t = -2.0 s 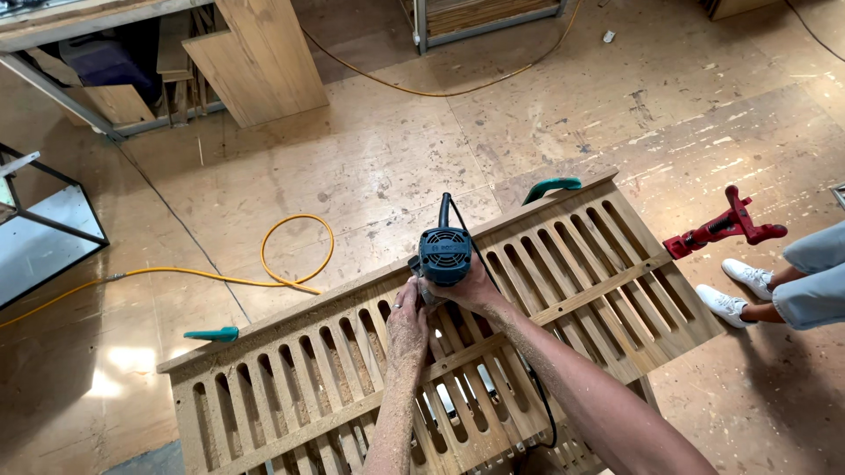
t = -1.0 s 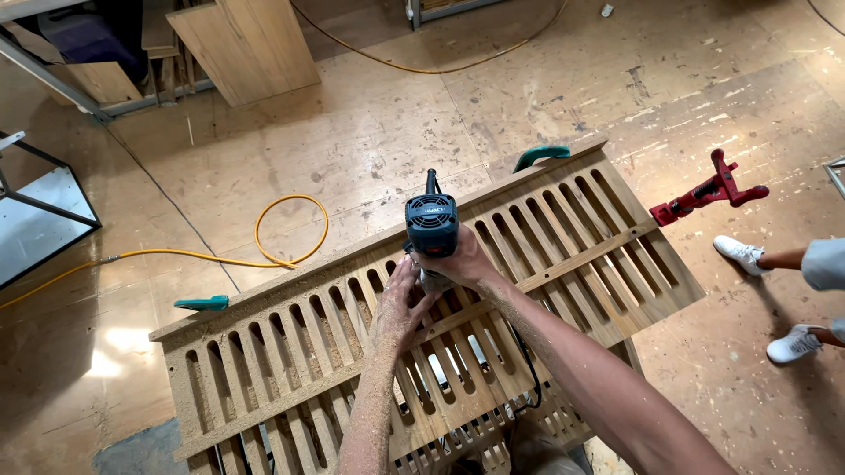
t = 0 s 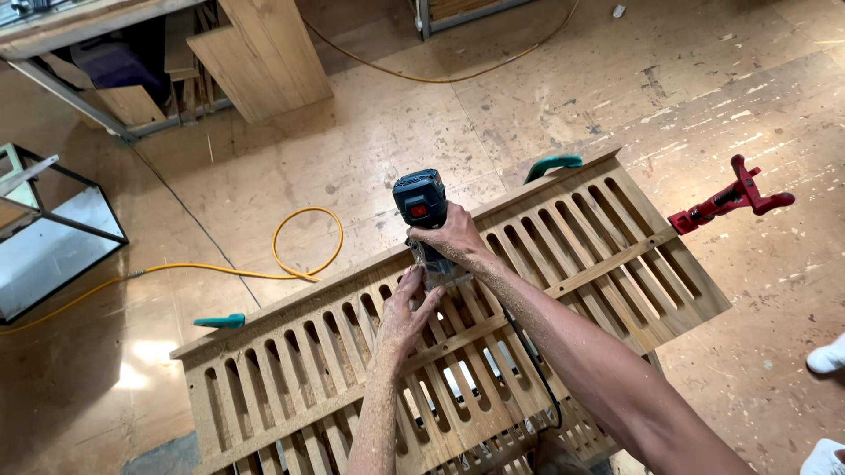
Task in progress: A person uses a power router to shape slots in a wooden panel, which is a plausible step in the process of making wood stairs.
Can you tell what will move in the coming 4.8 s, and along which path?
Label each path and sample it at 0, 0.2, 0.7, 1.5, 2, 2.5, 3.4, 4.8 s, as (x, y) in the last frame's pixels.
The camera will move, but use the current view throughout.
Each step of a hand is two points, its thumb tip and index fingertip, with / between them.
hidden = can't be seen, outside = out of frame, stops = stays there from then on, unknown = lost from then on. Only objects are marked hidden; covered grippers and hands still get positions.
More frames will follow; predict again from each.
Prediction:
blue handheld power router: (424, 216) (436, 200) (449, 217) (462, 243) (477, 268) (482, 264) (483, 262) (469, 237)
left hand: (446, 285)/(425, 265) (459, 275)/(431, 259) (467, 284)/(450, 269) (471, 304)/(449, 282) (465, 313)/(449, 281) (455, 304)/(443, 272) (465, 304)/(444, 274) (457, 285)/(437, 263)
right hand: (403, 231)/(422, 218) (410, 216)/(429, 202) (431, 231)/(447, 216) (446, 263)/(460, 235) (456, 289)/(467, 263) (459, 284)/(475, 252) (458, 286)/(463, 247) (437, 263)/(461, 231)

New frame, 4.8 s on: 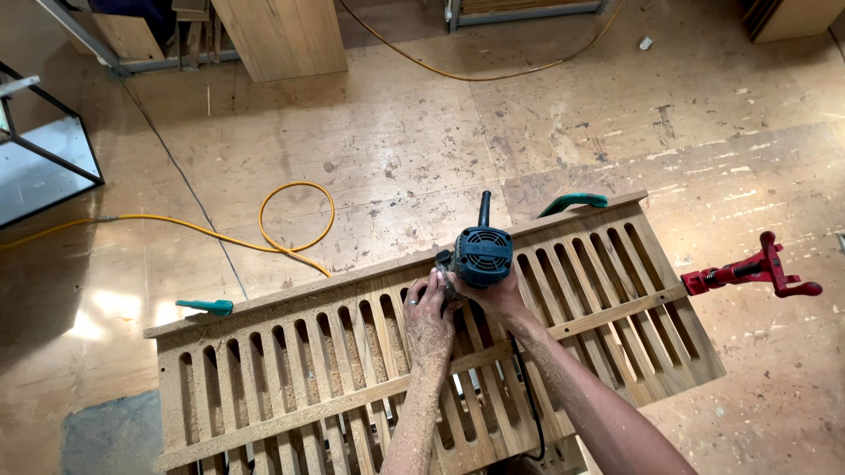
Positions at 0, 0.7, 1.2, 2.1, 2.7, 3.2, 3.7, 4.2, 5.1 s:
blue handheld power router: (481, 260) (477, 275) (481, 295) (483, 288) (487, 306) (488, 299) (493, 305) stops
left hand: (458, 306)/(442, 279) (462, 320)/(448, 291) (457, 333)/(451, 303) (483, 373)/(444, 324) (483, 366)/(463, 335) (485, 369)/(465, 332) (485, 365)/(463, 327) (496, 371)/(443, 305) (441, 289)/(474, 263)
right hand: (444, 282)/(473, 252) (458, 301)/(473, 266) (466, 322)/(470, 286) (462, 311)/(467, 269) (466, 335)/(478, 300) (469, 328)/(482, 286) (472, 335)/(486, 301) (458, 338)/(488, 297) (465, 330)/(480, 291)

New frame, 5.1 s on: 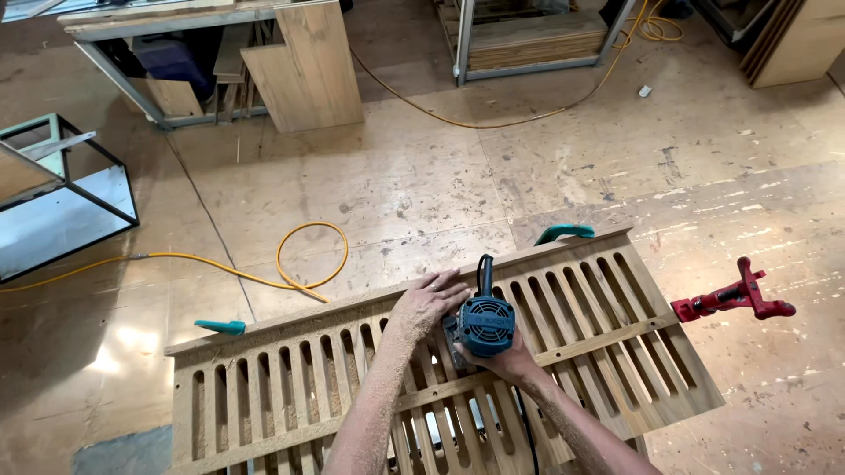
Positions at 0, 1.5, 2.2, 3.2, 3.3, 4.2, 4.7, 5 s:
blue handheld power router: (483, 330) (468, 288) (480, 312) (465, 320) (454, 298) (476, 314) (484, 331) (474, 301)
left hand: (440, 315)/(470, 290) (456, 334)/(449, 309) (465, 354)/(455, 331) (443, 359)/(443, 319) (436, 346)/(439, 309) (463, 352)/(457, 331) (464, 372)/(455, 343) (461, 354)/(451, 324)
right hand: (459, 351)/(474, 316) (453, 304)/(465, 265) (457, 331)/(481, 292) (446, 337)/(453, 307) (440, 319)/(452, 284) (458, 334)/(475, 303) (458, 352)/(473, 313) (447, 327)/(469, 292)

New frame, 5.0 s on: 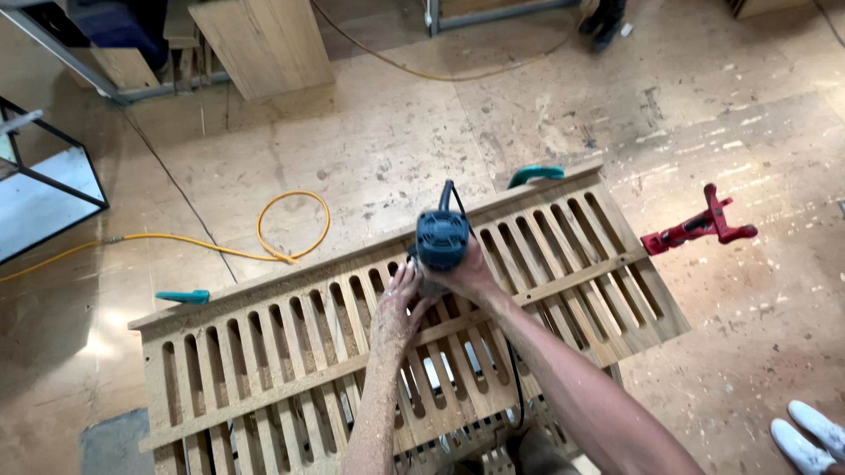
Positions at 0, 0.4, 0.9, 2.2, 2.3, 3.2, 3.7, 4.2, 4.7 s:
blue handheld power router: (441, 247) (424, 216) (421, 205) (461, 201) (458, 200) (450, 209) (464, 247) (471, 261) (471, 257)
left hand: (432, 301)/(421, 273) (431, 288)/(417, 263) (426, 277)/(414, 258) (446, 279)/(433, 257) (452, 281)/(434, 257) (449, 281)/(435, 261) (454, 301)/(437, 274) (451, 303)/(437, 275) (447, 299)/(435, 270)
right hand: (414, 275)/(434, 238) (405, 238)/(422, 210) (396, 220)/(415, 204) (438, 212)/(452, 198) (439, 213)/(451, 199) (431, 224)/(446, 202) (433, 260)/(462, 227) (431, 272)/(481, 234) (432, 279)/(487, 230)

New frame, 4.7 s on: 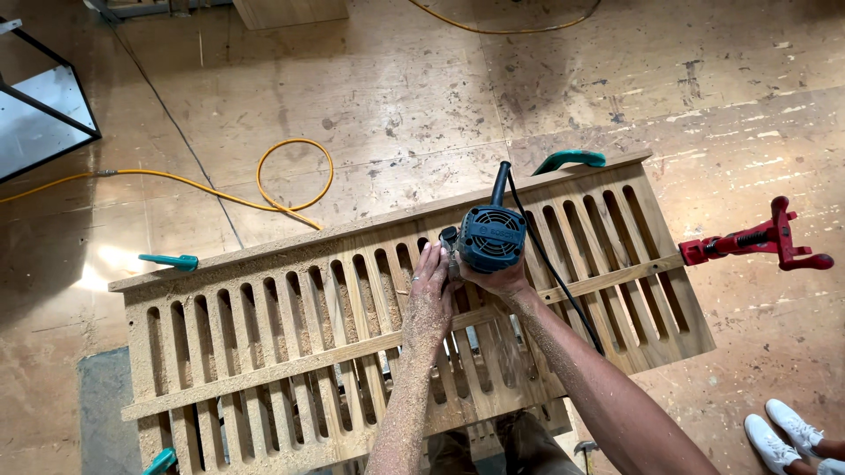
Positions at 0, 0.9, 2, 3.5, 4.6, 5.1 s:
blue handheld power router: (488, 243) (481, 218) (486, 239) (490, 263) stops
left hand: (458, 286)/(448, 253) (452, 262)/(441, 234) (461, 286)/(450, 256) (478, 325)/(459, 287) (479, 324)/(460, 288) (482, 316)/(452, 271)
right hand: (443, 260)/(509, 214) (443, 245)/(490, 197) (458, 260)/(496, 212) (467, 282)/(486, 247) (461, 286)/(491, 238) (450, 283)/(499, 237)

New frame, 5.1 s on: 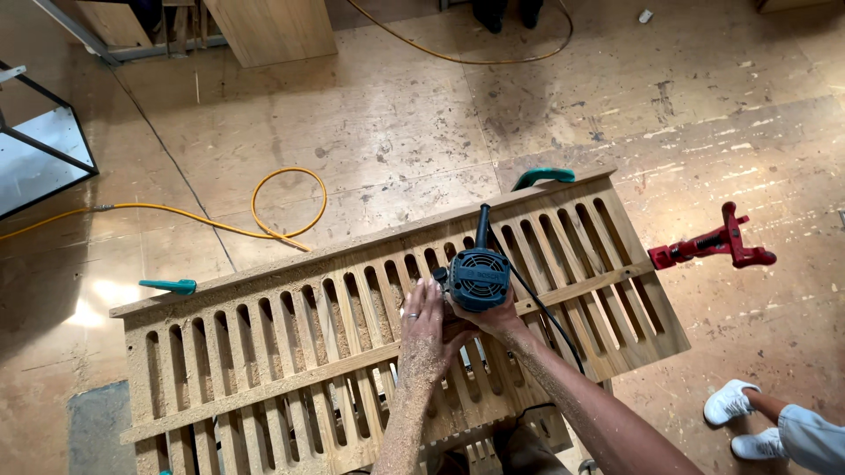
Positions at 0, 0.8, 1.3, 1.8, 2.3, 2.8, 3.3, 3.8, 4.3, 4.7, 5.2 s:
blue handheld power router: (477, 282) (462, 254) (466, 253) (450, 232) (459, 249) (458, 241) (471, 274) (464, 254) (467, 258) (475, 282) (475, 284)
left hand: (470, 328)/(440, 287) (441, 294)/(436, 269) (441, 298)/(435, 270) (435, 280)/(433, 260) (444, 293)/(438, 267) (437, 301)/(437, 268) (443, 325)/(443, 295) (482, 337)/(477, 316) (468, 335)/(444, 314) (468, 336)/(454, 312) (459, 333)/(441, 307)
right hand: (438, 298)/(483, 253) (431, 273)/(461, 230) (421, 267)/(473, 229) (438, 247)/(448, 223) (444, 271)/(452, 243) (445, 267)/(450, 235) (454, 297)/(459, 262) (448, 279)/(451, 246) (448, 286)/(453, 251) (453, 300)/(462, 271) (454, 296)/(465, 262)

